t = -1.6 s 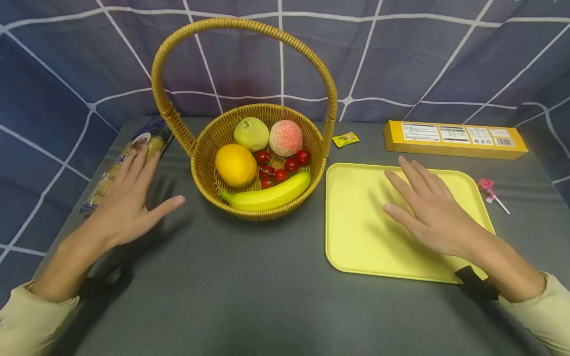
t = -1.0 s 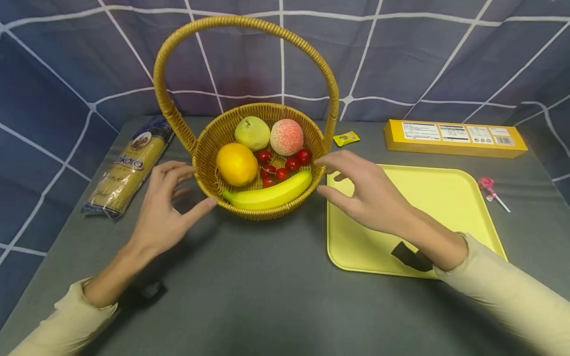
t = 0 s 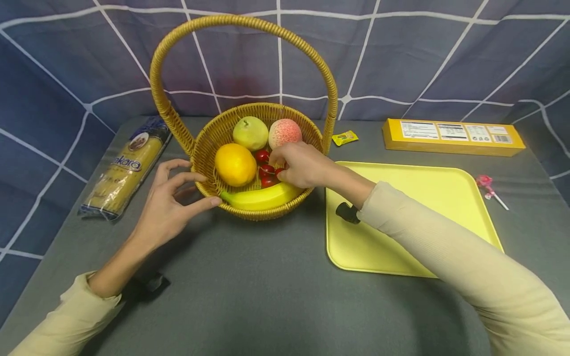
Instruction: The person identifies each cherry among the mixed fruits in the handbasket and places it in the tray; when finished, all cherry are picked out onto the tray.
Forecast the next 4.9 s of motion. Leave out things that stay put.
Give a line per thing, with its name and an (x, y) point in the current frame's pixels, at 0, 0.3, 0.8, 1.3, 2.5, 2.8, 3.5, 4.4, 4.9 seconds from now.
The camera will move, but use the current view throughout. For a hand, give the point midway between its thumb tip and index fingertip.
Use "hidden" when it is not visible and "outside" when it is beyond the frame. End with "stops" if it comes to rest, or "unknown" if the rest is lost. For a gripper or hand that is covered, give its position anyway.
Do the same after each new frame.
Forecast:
red cherry: (280, 172) (279, 172) (278, 172) (279, 172) (367, 182) (373, 186) (369, 188) (363, 191) (363, 191)
right hand: (272, 171) (272, 172) (271, 173) (273, 171) (363, 183) (369, 189) (367, 188) (265, 187) (260, 187)

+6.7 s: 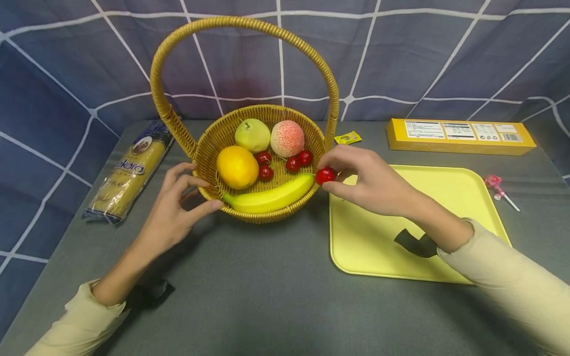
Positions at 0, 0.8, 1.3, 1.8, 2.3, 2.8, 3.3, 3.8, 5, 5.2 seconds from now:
red cherry: (326, 177) (391, 193) (388, 193) (379, 207) stops
red cherry: (293, 164) (293, 164) (293, 164) (293, 164) (293, 164) (293, 164) (287, 168) (284, 170) (290, 169) (304, 175)
right hand: (321, 181) (388, 197) (386, 195) (366, 188) (301, 175) (280, 172) (274, 175) (274, 179) (282, 173) (297, 180)

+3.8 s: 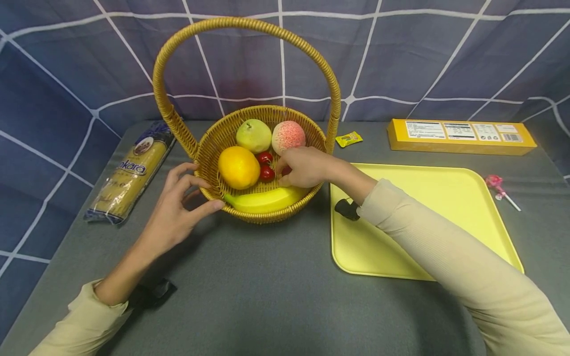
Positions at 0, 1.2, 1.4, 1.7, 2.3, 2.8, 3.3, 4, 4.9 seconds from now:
red cherry: (286, 170) (292, 168) (306, 175) (346, 186) (403, 192) (408, 195) (404, 190) stops
red cherry: (306, 157) (306, 157) (306, 157) (306, 157) (306, 157) (306, 157) (306, 157) (306, 157) (294, 162)
right hand: (275, 179) (283, 173) (298, 179) (339, 194) (400, 195) (403, 198) (406, 191) (330, 182) (274, 178)

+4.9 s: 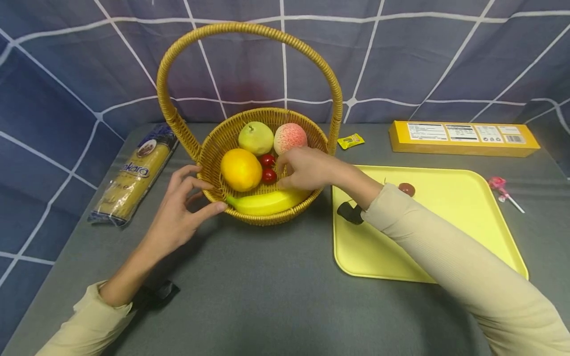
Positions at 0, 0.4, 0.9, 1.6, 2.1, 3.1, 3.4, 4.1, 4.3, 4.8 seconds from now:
red cherry: (296, 164) (291, 166) (275, 185) (274, 182) (275, 174) (381, 184) (424, 185) (430, 195) stops
right hand: (276, 180) (275, 176) (269, 186) (268, 185) (266, 173) (376, 191) (423, 189) (430, 197) (430, 193) (371, 197)

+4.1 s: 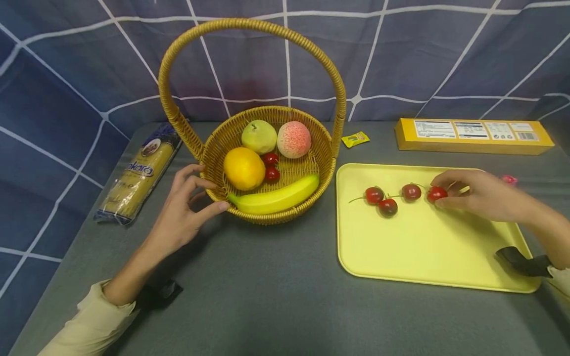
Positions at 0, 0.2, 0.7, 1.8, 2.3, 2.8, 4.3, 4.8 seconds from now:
red cherry: (272, 175) (272, 175) (272, 175) (273, 175) (274, 176) (275, 176) (378, 200) (410, 210)
right hand: (437, 197) (437, 192) (375, 197) (268, 178) (270, 179) (269, 179) (374, 206) (407, 214)

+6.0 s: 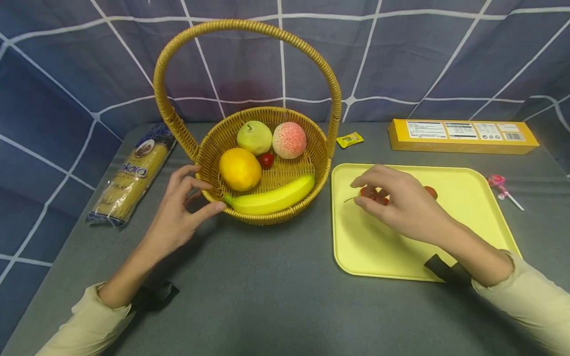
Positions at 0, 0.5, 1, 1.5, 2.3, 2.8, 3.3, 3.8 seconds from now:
red cherry: (266, 160) (266, 160) (266, 160) (268, 162) (270, 175) (278, 171) (320, 184) (387, 203)
right hand: (354, 196) (281, 172) (255, 166) (262, 169) (264, 178) (270, 173) (314, 189) (385, 207)

